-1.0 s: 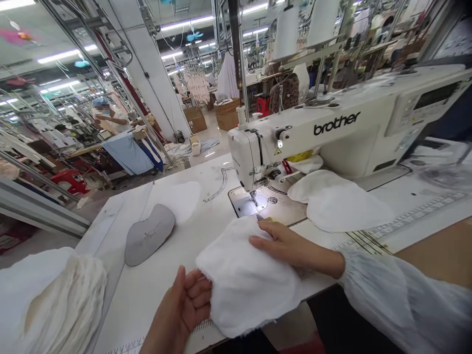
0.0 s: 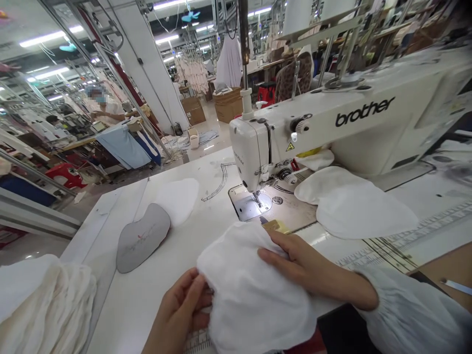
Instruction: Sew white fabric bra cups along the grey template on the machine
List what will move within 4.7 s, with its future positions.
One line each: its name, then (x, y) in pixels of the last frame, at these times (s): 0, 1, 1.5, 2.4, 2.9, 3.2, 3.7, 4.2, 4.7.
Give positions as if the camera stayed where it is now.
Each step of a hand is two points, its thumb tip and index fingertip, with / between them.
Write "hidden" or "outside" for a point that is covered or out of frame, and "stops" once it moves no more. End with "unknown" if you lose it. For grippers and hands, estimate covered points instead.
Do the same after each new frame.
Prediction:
white fabric bra cup piece: (254, 290) (255, 287) (261, 280) (292, 252) (295, 236) (296, 236) (295, 237) (294, 237) (289, 234)
left hand: (209, 271)/(212, 270) (225, 279)/(216, 272) unknown
right hand: (261, 251)/(261, 256) (263, 244)/(267, 252) (294, 224)/(278, 224) (294, 220)/(281, 212) (286, 203)/(280, 203) (280, 203)/(279, 205) (282, 204)/(275, 205) (282, 201)/(270, 199) (283, 184)/(276, 184)

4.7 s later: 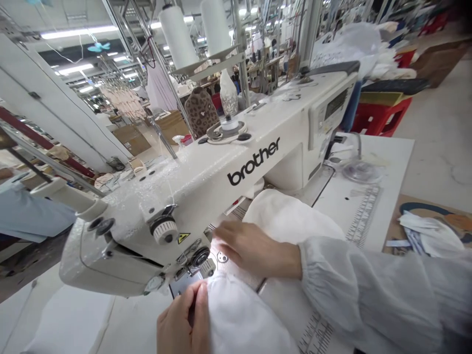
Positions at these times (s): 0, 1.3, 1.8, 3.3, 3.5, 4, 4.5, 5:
white fabric bra cup piece: (243, 320) (244, 339) (243, 342) (249, 343) (249, 343) (253, 338) (248, 342) (249, 341)
red thread snips with black blades: hidden (247, 301) (234, 289) (230, 288) (230, 287) (235, 270) (227, 288) (227, 285)
left hand: (205, 285)/(208, 287) (208, 287)/(202, 285) (208, 287)/(202, 283) (208, 287)/(204, 282) (209, 288)/(204, 282) (216, 289)/(211, 287) (209, 284)/(198, 288) (207, 283)/(198, 285)
right hand: (221, 241)/(214, 243) (240, 294)/(225, 299) (237, 291)/(219, 298) (232, 294)/(217, 294) (230, 294)/(216, 294) (227, 275)/(217, 280) (231, 291)/(218, 298) (231, 288)/(216, 296)

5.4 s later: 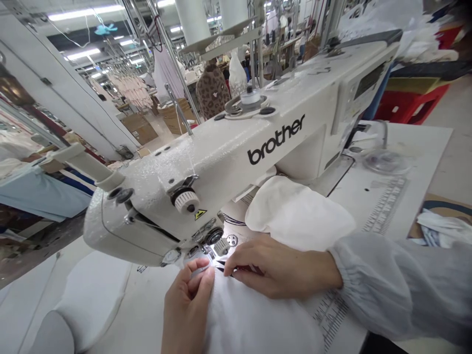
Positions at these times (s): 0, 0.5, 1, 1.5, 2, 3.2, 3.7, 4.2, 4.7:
white fabric bra cup piece: (257, 320) (257, 320) (258, 319) (261, 318) (261, 316) (261, 320) (257, 329) (263, 343) (260, 332)
red thread snips with black blades: (237, 269) (238, 269) (236, 269) (238, 259) (238, 263) (239, 264) (253, 254) (233, 276) (217, 280)
left hand: (217, 264)/(208, 266) (216, 264)/(208, 266) (216, 267)/(207, 266) (220, 267)/(209, 266) (220, 266)/(212, 266) (215, 261)/(208, 262) (183, 299)/(181, 302) (211, 286)/(204, 302) (206, 278)/(194, 284)
right hand: (240, 273)/(225, 281) (241, 273)/(225, 279) (238, 273)/(224, 279) (234, 262)/(223, 266) (241, 266)/(226, 270) (240, 265)/(228, 273) (258, 259)/(255, 269) (249, 289)/(231, 291) (227, 290)/(213, 292)

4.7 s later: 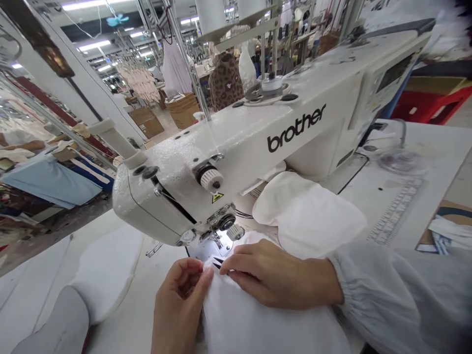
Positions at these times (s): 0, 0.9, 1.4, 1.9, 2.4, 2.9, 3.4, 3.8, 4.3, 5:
white fabric bra cup piece: (265, 317) (268, 320) stops

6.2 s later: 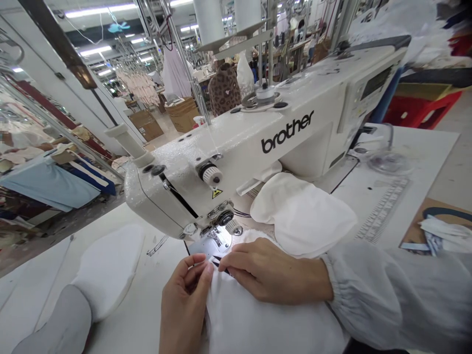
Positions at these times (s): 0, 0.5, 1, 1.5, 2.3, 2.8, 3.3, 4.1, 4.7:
white fabric bra cup piece: (267, 313) (266, 298) (271, 307) (272, 303) (210, 293) (191, 278) (195, 280) (183, 277) (181, 279)
red thread snips with black blades: (222, 263) (247, 196) (250, 187) (252, 178) stops
left hand: (216, 260)/(204, 260) (212, 260)/(204, 259) (220, 265)/(206, 257) (227, 270)/(214, 259) (209, 284)/(218, 262) (209, 265)/(214, 246) (203, 256)/(210, 243) (209, 267)/(219, 250) (208, 267)/(219, 250)
right hand: (232, 271)/(219, 273) (248, 198)/(238, 195) (221, 261)/(216, 263) (229, 251)/(229, 259) (242, 272)/(238, 270) (227, 275)/(235, 263) (227, 273)/(233, 256) (228, 267)/(236, 264) (230, 267)/(236, 265)

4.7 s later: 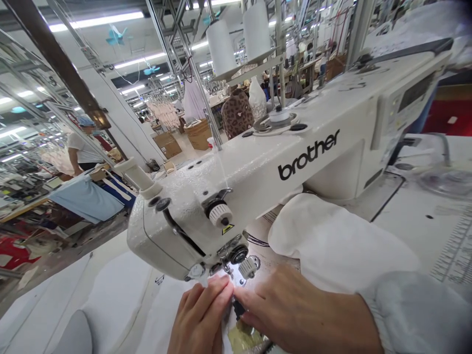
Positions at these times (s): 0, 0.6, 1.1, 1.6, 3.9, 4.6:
white fabric bra cup piece: (188, 323) (198, 326) (217, 340) (216, 328) (217, 329) (204, 321)
left hand: (220, 309)/(232, 287) (223, 308)/(230, 283) (227, 312)/(234, 288) (222, 313)/(232, 285) (207, 315)/(204, 299) (223, 317)/(221, 293)
right hand: (245, 313)/(253, 312) (246, 316)/(257, 310) (249, 308)/(265, 306) (253, 301)/(265, 307) (250, 323)/(272, 329) (247, 315)/(257, 311)

